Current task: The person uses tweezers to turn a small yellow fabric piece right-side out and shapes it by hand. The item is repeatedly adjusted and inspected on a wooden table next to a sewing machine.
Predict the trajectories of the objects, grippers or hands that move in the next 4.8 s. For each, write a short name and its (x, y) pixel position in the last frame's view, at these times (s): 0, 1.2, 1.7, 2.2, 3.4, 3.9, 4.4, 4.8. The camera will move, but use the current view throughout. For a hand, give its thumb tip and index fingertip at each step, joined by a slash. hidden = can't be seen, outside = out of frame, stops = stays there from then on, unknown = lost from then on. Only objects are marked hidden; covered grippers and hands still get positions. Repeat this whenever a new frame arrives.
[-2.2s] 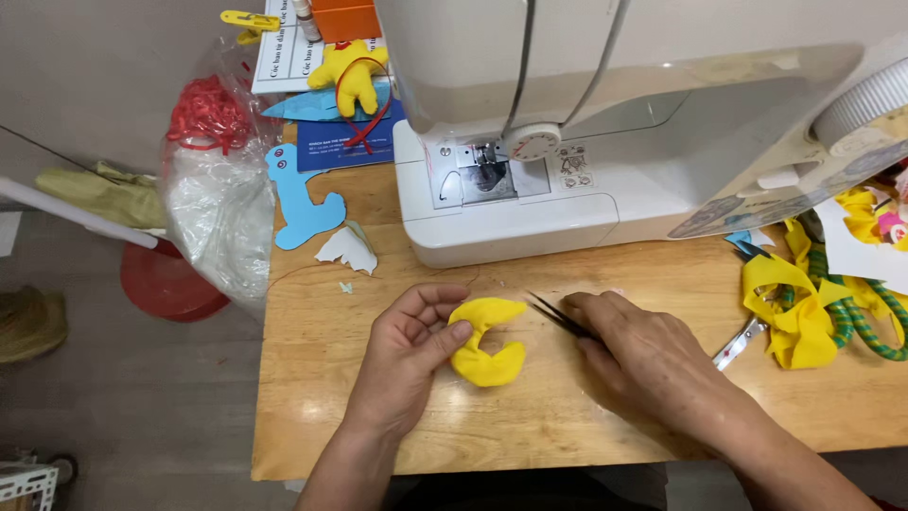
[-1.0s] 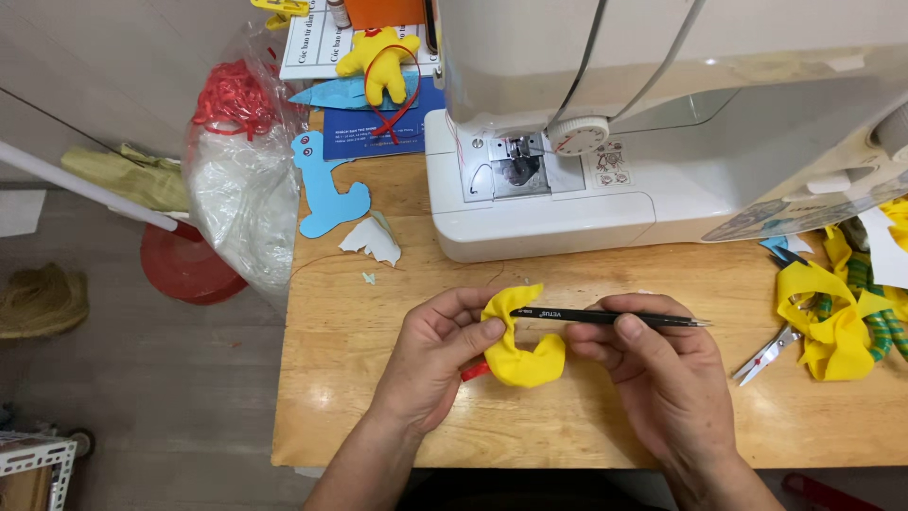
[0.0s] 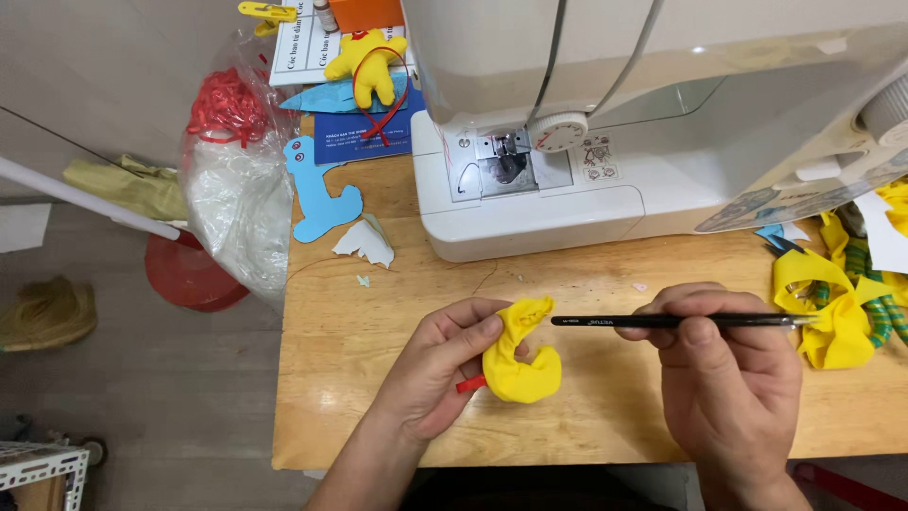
yellow fabric piece with red ribbon loop: (511, 353) (539, 342) (544, 346) (548, 340) (532, 359) (539, 351) (542, 360) (524, 360)
black tweezers: (678, 321) (617, 330) (629, 342) (610, 340) (596, 355) (583, 354) (581, 359) (578, 359)
left hand: (499, 323)/(517, 310) (546, 355)/(527, 294) (546, 361)/(530, 316) (565, 355)/(544, 306) (544, 344)/(534, 336) (555, 348)/(544, 332) (555, 344)/(548, 348) (527, 326)/(528, 341)
right hand: (699, 327)/(683, 305) (635, 342)/(641, 329) (651, 347)/(656, 341) (624, 349)/(630, 344) (604, 368)/(581, 353) (584, 366)/(559, 351) (583, 372)/(560, 363) (588, 373)/(565, 364)

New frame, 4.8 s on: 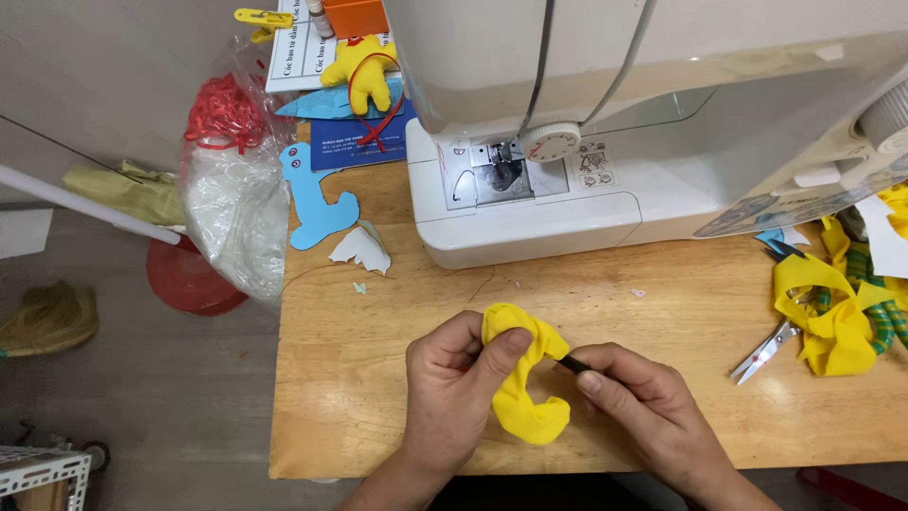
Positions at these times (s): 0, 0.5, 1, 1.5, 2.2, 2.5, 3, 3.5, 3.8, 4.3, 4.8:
yellow fabric piece with red ribbon loop: (519, 369) (538, 361) (543, 368) (531, 357) (530, 346) (543, 350) (530, 354) (522, 333) (517, 333) (538, 345) (506, 345)
black tweezers: (575, 366) (577, 368) (579, 369) (581, 371) (581, 366) (580, 362) (579, 355) (579, 348) (576, 355) (578, 352) (618, 348)
left hand: (523, 335)/(523, 349) (554, 355)/(526, 377) (556, 354)/(522, 386) (528, 327)/(520, 345) (511, 315)/(513, 339) (539, 327)/(526, 357) (539, 329)/(546, 324) (493, 314)/(506, 303) (503, 311)/(503, 308) (531, 326)/(528, 340) (493, 305)/(504, 307)
right hand: (585, 381)/(562, 372) (582, 375)/(561, 374) (583, 377)/(561, 376) (582, 383)/(567, 384) (581, 379)/(569, 373) (578, 373)/(566, 372) (570, 373)/(554, 374) (593, 370)/(578, 366) (588, 375)/(576, 376) (591, 370)/(574, 376) (636, 368)/(624, 363)

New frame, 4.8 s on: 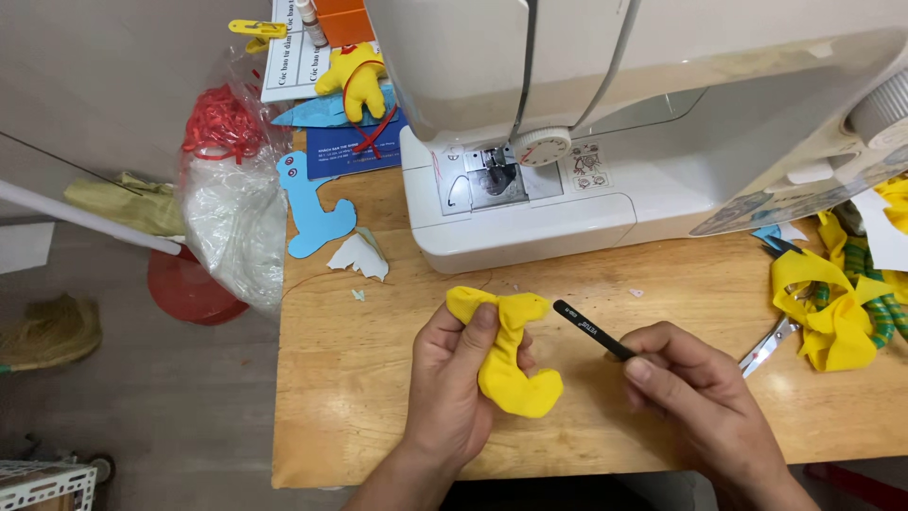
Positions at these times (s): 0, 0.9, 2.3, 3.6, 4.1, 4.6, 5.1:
yellow fabric piece with red ribbon loop: (504, 349) (513, 356) (521, 364) (548, 345) (556, 350) (547, 335) (551, 332)
black tweezers: (617, 349) (620, 354) (603, 365) (592, 371) (593, 373) (590, 369) (583, 368)
left hand: (490, 309)/(502, 312) (514, 330)/(519, 340) (547, 356)/(535, 356) (524, 346)/(519, 292) (532, 340)/(529, 326) (540, 344)/(528, 311) (547, 338)/(537, 353)
right hand: (635, 369)/(623, 364) (639, 369)/(627, 372) (623, 376)/(608, 380) (600, 387)/(587, 388) (602, 388)/(588, 382) (600, 387)/(585, 378) (591, 387)/(577, 378)

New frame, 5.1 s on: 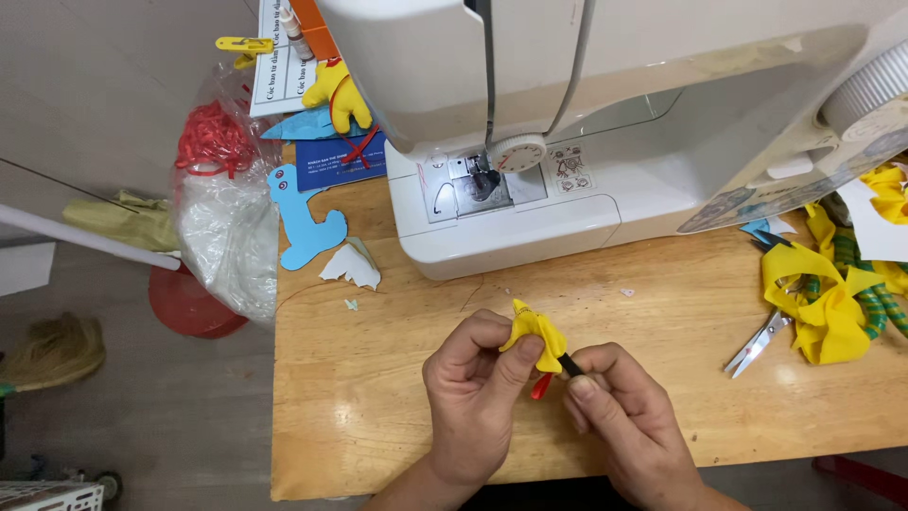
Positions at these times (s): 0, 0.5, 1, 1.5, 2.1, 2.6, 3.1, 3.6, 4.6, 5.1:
yellow fabric piece with red ribbon loop: (536, 335) (535, 332) (532, 339) (547, 328) (544, 354) (537, 337) (544, 354) (541, 362) (543, 362) (549, 358)
black tweezers: (573, 369) (577, 366) (590, 370) (589, 358) (589, 368) (627, 354) (646, 361) (649, 366) (637, 374) (636, 371)
left hand: (532, 341)/(523, 356) (529, 343)/(519, 350) (512, 334)/(513, 322) (542, 349)/(538, 348) (528, 343)/(527, 341) (518, 344)/(521, 339) (527, 354)/(525, 346) (535, 365)/(537, 345) (545, 368)/(526, 340) (547, 368)/(529, 328)
right hand: (582, 388)/(568, 379) (587, 384)/(573, 373) (601, 386)/(587, 380) (600, 378)/(586, 380) (605, 388)/(590, 386) (647, 377)/(630, 367) (668, 377)/(651, 378) (675, 377)/(660, 385) (656, 387)/(636, 382) (654, 385)/(637, 381)

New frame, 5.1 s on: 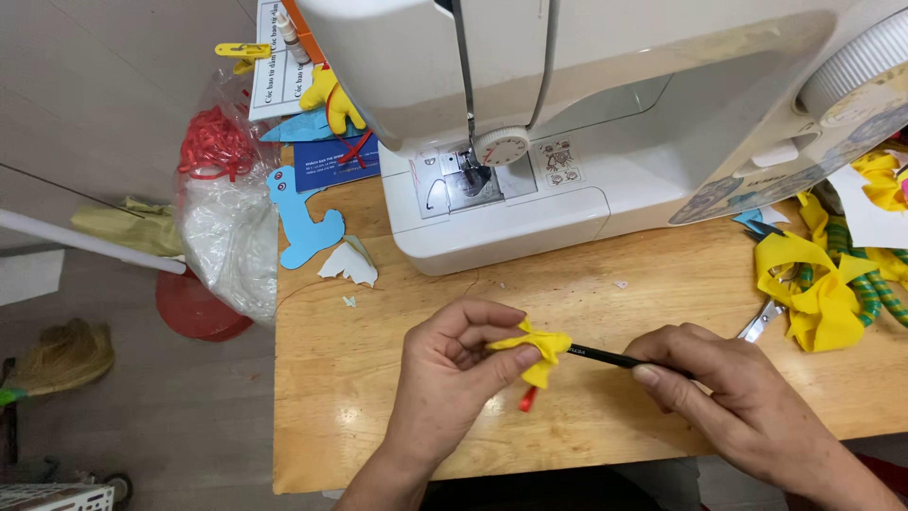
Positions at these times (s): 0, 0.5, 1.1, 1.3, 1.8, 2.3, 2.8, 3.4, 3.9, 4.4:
yellow fabric piece with red ribbon loop: (539, 349) (542, 361) (543, 361) (539, 370) (544, 340) (535, 352) (529, 356) (552, 329) (546, 351) (537, 347)
black tweezers: (627, 362) (621, 371) (622, 366) (607, 366) (599, 359) (588, 364) stops
left hand: (537, 359)/(520, 320) (546, 362)/(533, 336) (555, 361)/(545, 331) (573, 373)/(560, 306) (544, 339)/(532, 332) (530, 327)/(529, 341) (528, 324)/(524, 343) (546, 333)/(537, 316) (552, 338)/(535, 330) (541, 328)/(535, 328)
right hand: (644, 375)/(628, 372) (639, 382)/(616, 373) (641, 378)/(620, 369) (623, 378)/(602, 371) (612, 373)/(597, 372) (596, 377)/(585, 381) (589, 379)/(578, 383) (600, 373)/(583, 372) (593, 382)/(582, 384) (594, 376)/(579, 371)

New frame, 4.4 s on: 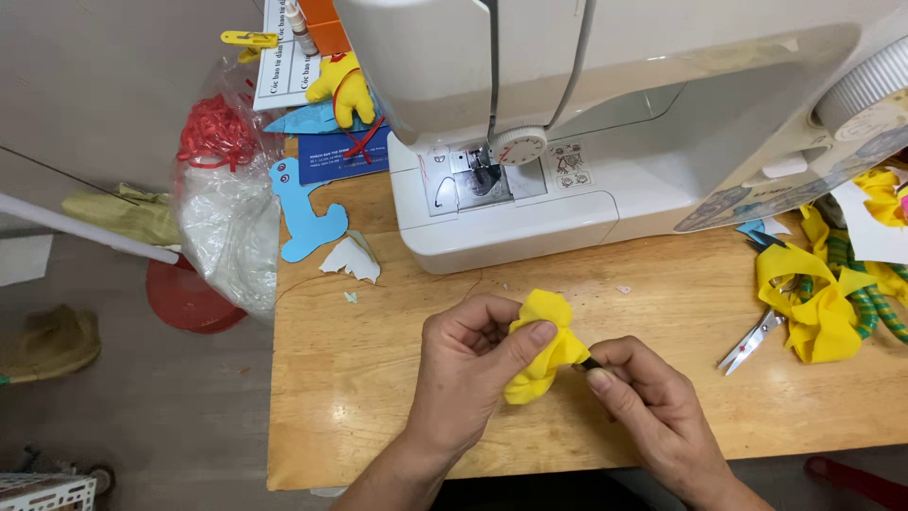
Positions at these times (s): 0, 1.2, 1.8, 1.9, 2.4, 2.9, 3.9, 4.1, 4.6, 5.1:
yellow fabric piece with red ribbon loop: (545, 348) (541, 331) (524, 324) (526, 339) (544, 320) (531, 314) (529, 328) (530, 334) (530, 331) (542, 326)
black tweezers: (590, 365) (577, 355) (569, 353) (575, 363) (593, 342) (571, 353) (588, 358) hidden hidden hidden
left hand: (549, 329)/(542, 328) (529, 305)/(524, 316) (512, 290)/(511, 302) (533, 305)/(526, 312) (529, 350)/(526, 295) (538, 323)/(513, 341) (537, 323)/(531, 333) (568, 337)/(554, 350) (512, 322)/(510, 342) (559, 345)/(535, 365)
right hand: (597, 379)/(582, 373) (582, 368)/(570, 366) (576, 369)/(567, 374) (587, 375)/(573, 379) (599, 354)/(588, 348) (579, 364)/(570, 360) (592, 367)/(580, 367) (578, 369)/(567, 366) (592, 371)/(578, 363) (586, 364)/(572, 366)

